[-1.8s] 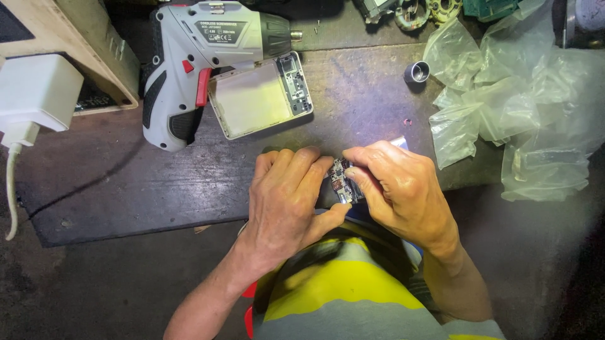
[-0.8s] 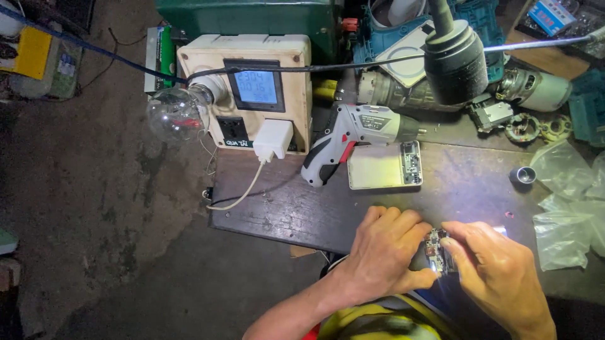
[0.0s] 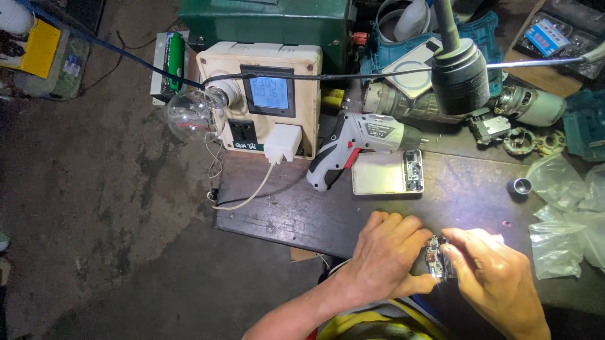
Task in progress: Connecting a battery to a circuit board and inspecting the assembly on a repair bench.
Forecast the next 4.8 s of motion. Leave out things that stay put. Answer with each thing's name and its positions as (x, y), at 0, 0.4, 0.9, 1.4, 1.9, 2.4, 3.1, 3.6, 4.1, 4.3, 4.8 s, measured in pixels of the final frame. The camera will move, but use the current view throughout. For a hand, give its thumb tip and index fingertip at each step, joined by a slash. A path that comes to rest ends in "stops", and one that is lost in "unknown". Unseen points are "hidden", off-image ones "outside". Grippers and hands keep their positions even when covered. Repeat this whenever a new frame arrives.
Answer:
left hand: (440, 276)/(422, 241) (436, 275)/(422, 240) (432, 273)/(422, 239) (433, 274)/(421, 239) (432, 273)/(421, 238) (430, 273)/(420, 238) (433, 273)/(422, 238) (432, 272)/(422, 237) (431, 271)/(425, 235) (431, 267)/(426, 233) (430, 265)/(427, 231)
right hand: (447, 251)/(445, 232) (446, 250)/(445, 231) (445, 250)/(444, 230) (444, 248)/(442, 230) (442, 249)/(442, 230) (443, 248)/(441, 230) (442, 248)/(441, 230) (443, 248)/(442, 230) (442, 239)/(437, 231) stops

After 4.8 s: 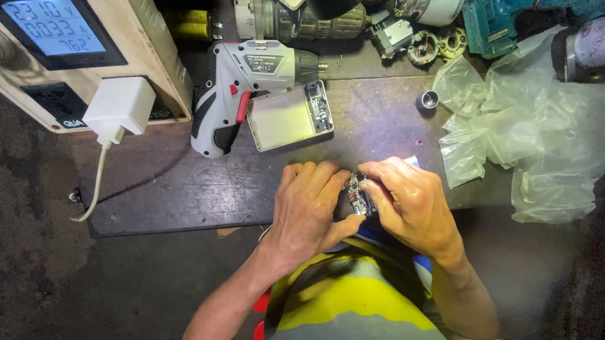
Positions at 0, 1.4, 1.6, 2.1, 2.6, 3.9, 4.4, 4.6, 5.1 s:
left hand: (357, 212)/(348, 178) (360, 215)/(345, 182) (363, 216)/(341, 189) (366, 222)/(340, 192) (365, 222)/(340, 194) (360, 220)/(339, 192) (354, 215)/(346, 180) (353, 214)/(346, 178) (359, 214)/(345, 183)

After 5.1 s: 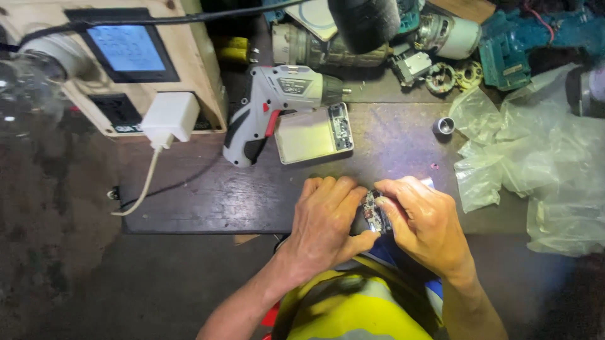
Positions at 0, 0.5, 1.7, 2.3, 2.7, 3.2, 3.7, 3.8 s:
left hand: (375, 228)/(363, 198) (378, 232)/(357, 208) (377, 237)/(355, 209) (372, 235)/(357, 204) (373, 237)/(358, 203) (370, 230)/(363, 196) (378, 236)/(357, 208) (374, 235)/(357, 208)

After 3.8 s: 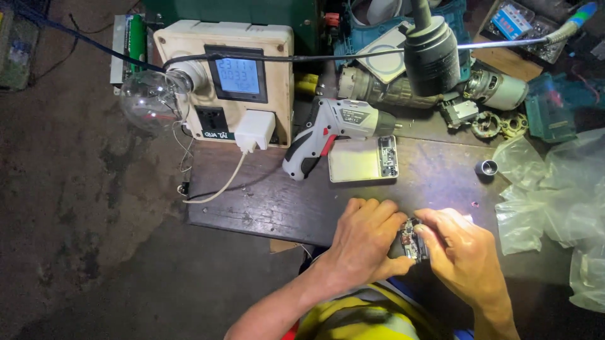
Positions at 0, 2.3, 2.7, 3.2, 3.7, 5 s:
white cigarette: hidden hidden (226, 246) (241, 237) (246, 221) (243, 228)
left hand: (411, 258)/(397, 229) (316, 315)/(327, 312) (241, 254)/(236, 245) (235, 244)/(236, 236) (247, 224)/(241, 218) unknown

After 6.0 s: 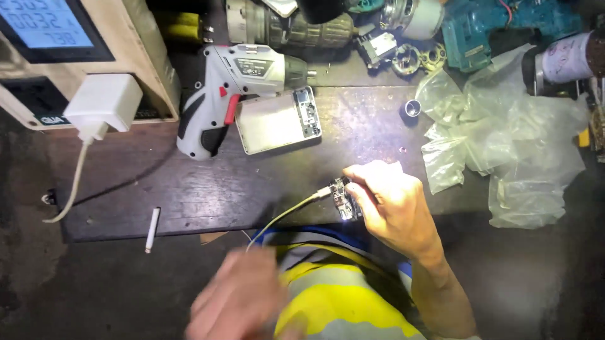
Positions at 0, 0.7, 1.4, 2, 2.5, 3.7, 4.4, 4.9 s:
left hand: (314, 276)/(300, 260) (354, 232)/(327, 183) (351, 215)/(333, 185) (350, 214)/(333, 185) (350, 213)/(333, 185) (352, 218)/(332, 184) stops

